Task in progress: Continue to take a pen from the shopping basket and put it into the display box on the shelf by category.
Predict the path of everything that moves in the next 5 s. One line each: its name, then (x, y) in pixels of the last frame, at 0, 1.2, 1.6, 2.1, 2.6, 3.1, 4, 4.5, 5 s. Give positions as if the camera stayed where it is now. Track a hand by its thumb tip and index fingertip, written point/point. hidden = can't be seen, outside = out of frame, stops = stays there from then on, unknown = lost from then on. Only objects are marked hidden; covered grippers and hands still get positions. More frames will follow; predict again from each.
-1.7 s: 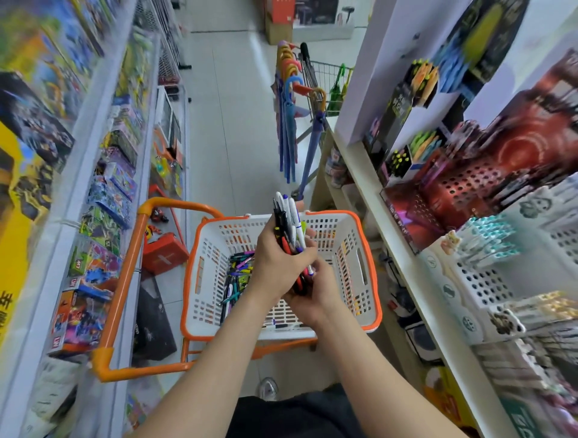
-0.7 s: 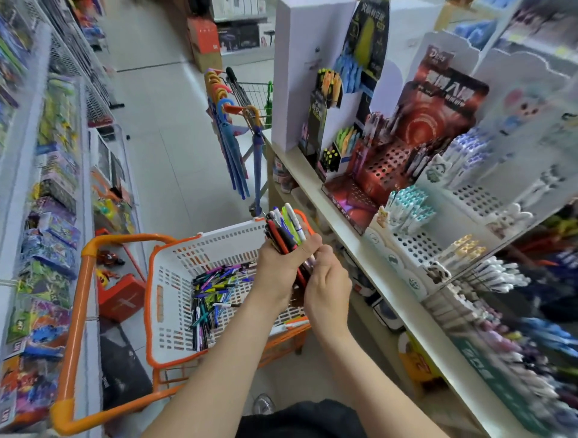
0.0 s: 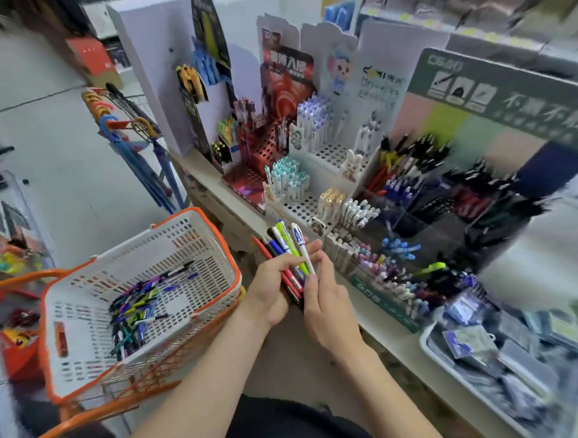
bunch of assorted pens: (287, 259) (373, 301) (362, 277) (370, 285) (379, 296) (383, 302) (380, 289) (379, 308) (384, 302)
black pen: hidden hidden hidden hidden hidden hidden hidden (386, 278) (440, 245)
lime green pen: (293, 247) (393, 285) hidden hidden hidden hidden hidden hidden hidden
orange-red pen: (274, 265) (363, 288) (349, 268) (359, 276) (369, 282) (373, 288) (377, 275) (382, 277) (388, 280)
left hand: (305, 261)/(317, 243) (391, 308)/(415, 303) (382, 255)/(401, 268) (397, 279)/(401, 281) (399, 297)/(411, 301) (406, 305)/(427, 305) (412, 280)/(411, 287) (414, 304)/(417, 302) (408, 303)/(411, 299)
right hand: (310, 272)/(310, 252) (467, 240)/(451, 241) (389, 286)/(387, 278) (408, 263)/(404, 252) (397, 264)/(388, 262) (440, 241)/(439, 240) (414, 263)/(408, 245) (396, 274)/(392, 266) (464, 244)/(460, 237)

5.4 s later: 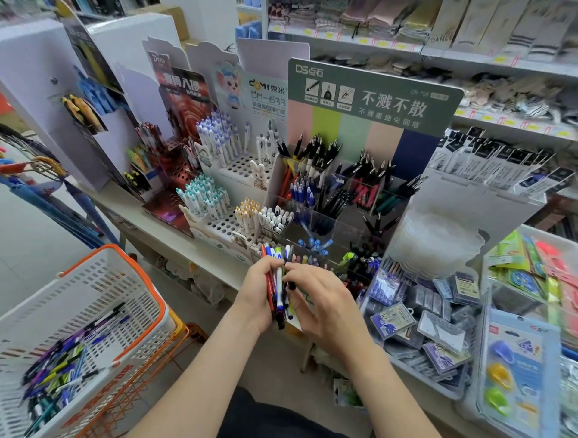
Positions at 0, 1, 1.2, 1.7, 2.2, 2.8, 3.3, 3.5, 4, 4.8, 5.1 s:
bunch of assorted pens: (277, 284) (286, 310) (286, 304) (282, 268) (289, 274) (253, 240) (255, 234) (260, 231) (271, 219) (271, 214) (263, 215)
white pen with blue trim: hidden hidden hidden hidden (306, 251) (299, 212) hidden hidden hidden hidden hidden
yellow and black pen: hidden (293, 282) (315, 248) (296, 304) (292, 287) (260, 247) (260, 242) (265, 239) (280, 226) (283, 219) (284, 204)
orange-red pen: (268, 282) (286, 280) (290, 280) (285, 268) (280, 256) (246, 232) (246, 222) (252, 221) (262, 208) (263, 203) (252, 204)
left hand: (288, 262)/(302, 263) (315, 313)/(311, 305) (313, 304)/(306, 301) (298, 246)/(305, 255) (308, 261)/(313, 260) (269, 231)/(273, 236) (268, 222)/(276, 225) (274, 222)/(281, 221) (285, 207)/(289, 207) (285, 200)/(294, 202) (275, 196)/(276, 193)
right hand: (295, 291)/(286, 277) (296, 263)/(292, 275) (337, 228)/(325, 228) (285, 296)/(279, 287) (312, 238)/(303, 245) (315, 208)/(315, 204) (314, 253)/(312, 239) (305, 238)/(303, 226) (321, 174)/(323, 162) (280, 209)/(281, 203) (290, 194)/(297, 174)

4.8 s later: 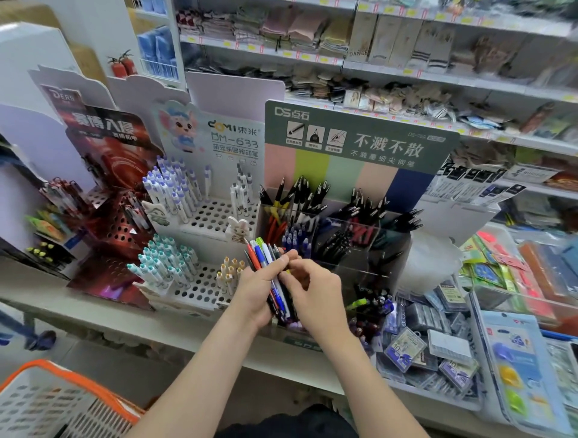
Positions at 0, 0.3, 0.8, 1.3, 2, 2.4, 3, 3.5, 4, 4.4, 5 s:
bunch of assorted pens: (272, 278) (262, 282) (242, 276) (246, 279) (280, 278) (273, 277) (281, 297) (297, 300) (272, 295) (244, 297) (261, 296)
yellow and black pen: (287, 282) (292, 269) (284, 193) hidden hidden hidden hidden hidden hidden hidden hidden
black pen: hidden hidden hidden (261, 287) (332, 242) hidden hidden hidden hidden hidden hidden
lime green pen: (265, 253) (254, 261) (236, 256) (247, 251) (290, 278) (286, 280) (353, 271) (350, 301) stops
white pen with blue trim: hidden hidden hidden hidden hidden hidden (289, 290) (309, 293) (304, 274) (289, 280) hidden
white pen with blue trim: hidden hidden hidden hidden hidden hidden hidden (302, 296) (283, 282) stops
white pen with blue trim: hidden hidden hidden hidden hidden hidden hidden hidden (276, 297) (252, 296) (270, 298)
orange-red pen: (258, 267) (245, 271) (227, 268) (238, 275) (269, 271) (264, 272) (273, 287) (286, 292) (265, 288) (238, 288) (256, 287)
left hand: (286, 260)/(294, 257) (273, 258)/(270, 251) (251, 250)/(256, 250) (259, 253)/(272, 257) (293, 254)/(298, 260) (292, 253)/(299, 258) (298, 283)/(303, 279) (312, 284)/(320, 285) (289, 271)/(296, 276) (257, 271)/(262, 274) (280, 270)/(288, 278)
right hand: (285, 273)/(284, 265) (296, 257)/(299, 232) (284, 187)/(284, 170) (257, 250)/(251, 257) (331, 243)/(335, 226) (298, 240)/(299, 236) (369, 257)/(373, 246) (346, 301)/(349, 294) (320, 254)/(319, 248) (293, 270)/(294, 267) (303, 257)/(296, 257)

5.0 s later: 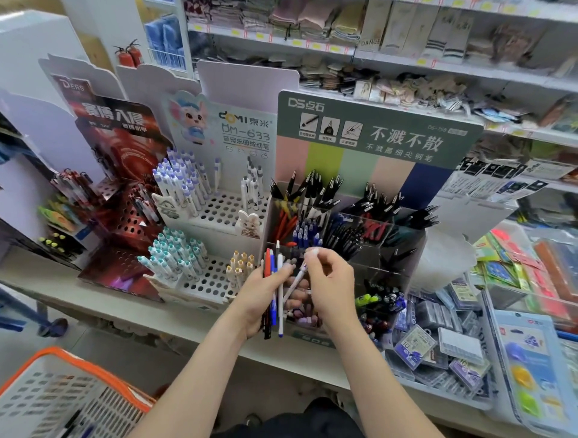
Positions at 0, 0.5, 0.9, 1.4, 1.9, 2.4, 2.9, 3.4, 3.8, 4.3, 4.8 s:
bunch of assorted pens: (272, 291) (263, 287) (269, 289) (258, 292) (265, 291) (290, 275) (308, 258) (304, 275) (292, 278) (307, 277) (328, 261)
white pen with blue trim: (280, 294) (270, 275) (286, 282) (301, 279) hidden hidden hidden hidden hidden hidden hidden
blue gel pen: hidden (265, 293) (272, 292) (263, 295) (280, 281) (347, 215) (363, 205) hidden hidden hidden hidden
blue gel pen: hidden hidden hidden hidden (268, 296) (294, 277) (313, 248) (350, 243) (327, 221) hidden hidden
pink-red gel pen: hidden hidden hidden hidden hidden hidden (309, 255) (309, 272) (295, 266) (320, 267) (416, 207)
orange-red pen: (266, 282) (255, 281) (267, 283) (254, 286) (264, 284) (283, 275) (301, 260) (302, 272) (287, 276) (306, 274) (327, 263)
left hand: (291, 266)/(298, 274) (269, 261)/(277, 267) (288, 268)/(295, 274) (272, 265)/(273, 266) (286, 265)/(290, 280) (290, 242)/(299, 260) (313, 232)/(322, 231) (314, 246)/(324, 257) (294, 256)/(302, 255) (319, 253)/(332, 267) (338, 240)/(346, 236)
right hand: (314, 253)/(307, 253) (297, 283)/(296, 278) (292, 257)/(287, 266) (297, 282)/(301, 277) (294, 256)/(289, 257) (361, 212)/(364, 206) (366, 205)/(367, 192) (367, 226)/(365, 224) (328, 225)/(328, 215) (326, 237)/(321, 234) (432, 206)/(428, 199)

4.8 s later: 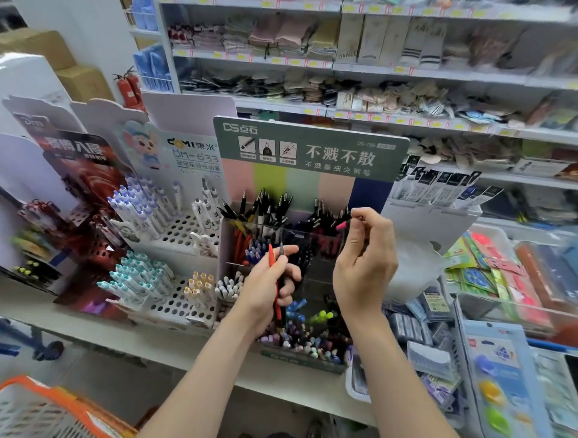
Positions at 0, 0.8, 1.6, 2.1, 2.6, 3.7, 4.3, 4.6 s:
pink-red gel pen: (347, 223) (347, 211) hidden hidden hidden hidden hidden hidden
black gel pen: (282, 266) (294, 269) (287, 263) (292, 250) hidden hidden hidden hidden
orange-red pen: (275, 282) (279, 284) (257, 271) (232, 252) (225, 233) hidden hidden hidden
left hand: (284, 258)/(295, 253) (286, 276)/(302, 268) (264, 257)/(273, 256) (233, 253)/(232, 248) (223, 233)/(222, 227) (188, 299)/(199, 293) outside outside
right hand: (361, 222)/(358, 215) (353, 204)/(347, 197) (313, 229)/(305, 226) (295, 246)/(296, 242) (279, 259)/(275, 254) (220, 331)/(213, 331) outside outside

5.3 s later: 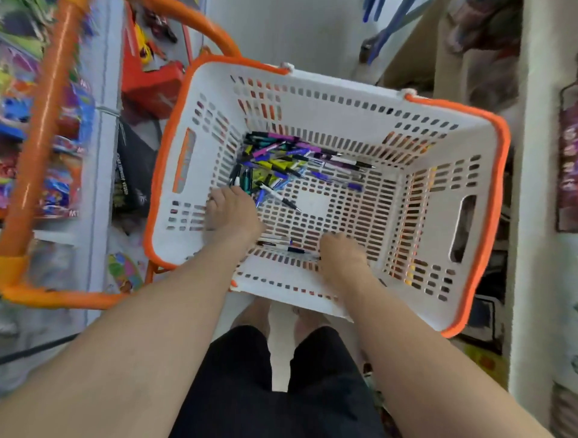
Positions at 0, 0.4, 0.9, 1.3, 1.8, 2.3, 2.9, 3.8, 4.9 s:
bunch of dark and teal pens: hidden hidden (295, 241) (302, 240) (298, 225) (295, 232) (308, 230) (346, 237) (384, 170)
left hand: (265, 225)/(227, 192) (265, 233)/(251, 197) (283, 253)/(274, 232) (287, 266)/(276, 255) (287, 252)/(292, 236) (313, 248)/(297, 225) (310, 257)/(307, 244) (335, 265)/(341, 256) (440, 210)/(450, 185)
right hand: (336, 263)/(329, 245) (329, 252)/(324, 250) (305, 252)/(312, 233) (308, 253)/(316, 243) (308, 213)/(312, 211) (294, 212)/(305, 220) (327, 194)/(338, 195) (389, 182)/(360, 199) (387, 177)/(355, 173)

